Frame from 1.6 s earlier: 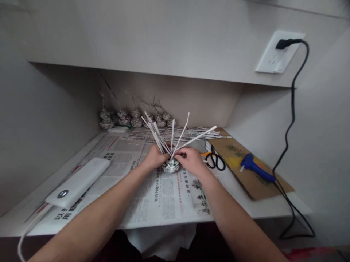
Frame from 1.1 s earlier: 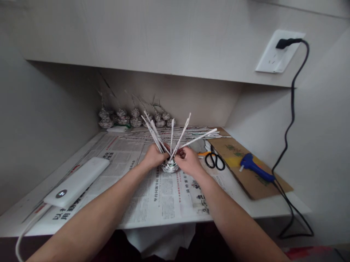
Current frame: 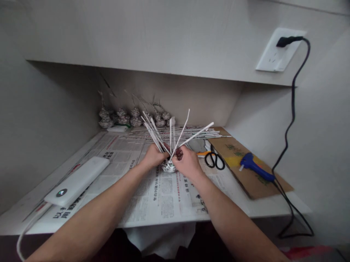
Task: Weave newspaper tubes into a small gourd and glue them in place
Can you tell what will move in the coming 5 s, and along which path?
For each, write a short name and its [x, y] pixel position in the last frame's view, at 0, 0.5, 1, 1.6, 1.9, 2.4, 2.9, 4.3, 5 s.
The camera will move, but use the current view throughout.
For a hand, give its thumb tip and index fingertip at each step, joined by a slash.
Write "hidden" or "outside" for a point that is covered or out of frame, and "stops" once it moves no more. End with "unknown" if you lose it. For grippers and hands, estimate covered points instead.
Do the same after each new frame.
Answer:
left hand: [169, 154]/[171, 151] [173, 156]/[173, 154] [171, 160]/[175, 159] [174, 162]/[176, 163] [174, 159]/[177, 155] [176, 161]/[178, 157] [172, 156]/[175, 156] [168, 152]/[169, 151] [168, 152]/[171, 150]

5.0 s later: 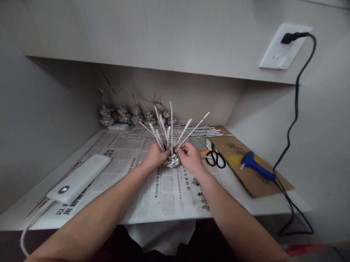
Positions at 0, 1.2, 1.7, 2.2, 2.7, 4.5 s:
left hand: [169, 150]/[172, 148] [171, 158]/[177, 159] [171, 155]/[176, 148] [171, 154]/[173, 153] [169, 154]/[173, 153] [173, 149]/[174, 148]
right hand: [177, 148]/[177, 150] [177, 151]/[178, 151] [177, 151]/[176, 150] [174, 155]/[180, 158] [178, 159]/[183, 163] [175, 153]/[173, 152]

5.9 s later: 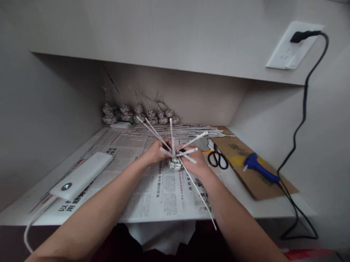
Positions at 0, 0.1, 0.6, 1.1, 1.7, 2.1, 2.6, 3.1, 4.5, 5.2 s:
partly woven newspaper gourd with protruding tubes: [176, 162] [177, 163] [178, 161] [179, 160] [178, 159] [179, 161] [179, 163] [176, 163] [174, 155] [175, 155]
left hand: [177, 157]/[174, 151] [179, 157]/[173, 152] [179, 154]/[176, 151] [178, 153]/[177, 150] [180, 152]/[178, 148] [179, 152]/[180, 152] [181, 153]/[183, 157] [181, 158]/[178, 154] [175, 147]/[170, 146] unknown
right hand: [181, 154]/[174, 152] [180, 153]/[175, 152] [182, 151]/[176, 150] [183, 148]/[181, 148] [183, 148]/[184, 149] [183, 147]/[185, 149] [182, 148]/[184, 150] [178, 151]/[178, 152] [178, 148]/[178, 150] [179, 148]/[181, 150]

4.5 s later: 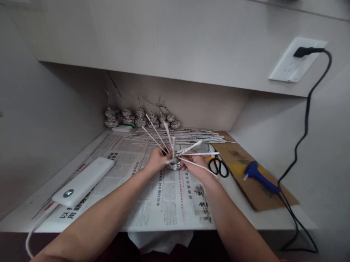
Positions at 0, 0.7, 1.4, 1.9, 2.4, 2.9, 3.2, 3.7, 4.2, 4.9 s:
right hand: [179, 156]/[178, 158] [180, 156]/[182, 158] [180, 155]/[180, 155] [179, 156]/[178, 156] [181, 156]/[180, 156] [181, 156]/[179, 155] [183, 156]/[179, 154] [185, 152]/[182, 152] [185, 150]/[182, 151] [183, 152]/[180, 153]

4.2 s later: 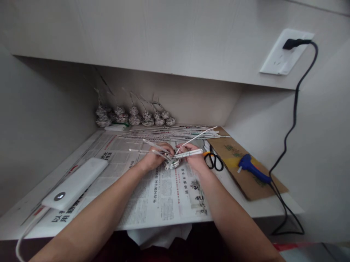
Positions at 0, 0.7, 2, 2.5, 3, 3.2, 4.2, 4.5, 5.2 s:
right hand: [180, 146]/[177, 148] [178, 149]/[175, 150] [176, 153]/[176, 152] [177, 153]/[174, 153] [175, 153]/[175, 154] [177, 151]/[176, 153] [174, 155]/[174, 151] [172, 156]/[173, 149] [173, 151]/[175, 151]

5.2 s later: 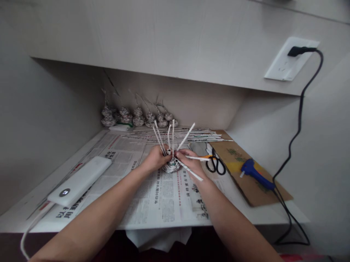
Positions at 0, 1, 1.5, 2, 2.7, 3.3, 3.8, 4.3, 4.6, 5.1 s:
left hand: [172, 157]/[175, 156] [170, 153]/[172, 152] [175, 156]/[171, 156] [174, 156]/[173, 156] [172, 154]/[173, 153] [176, 151]/[171, 150] [172, 163]/[172, 158] [177, 158]/[171, 155] [176, 160]/[175, 158] [175, 162]/[175, 159]

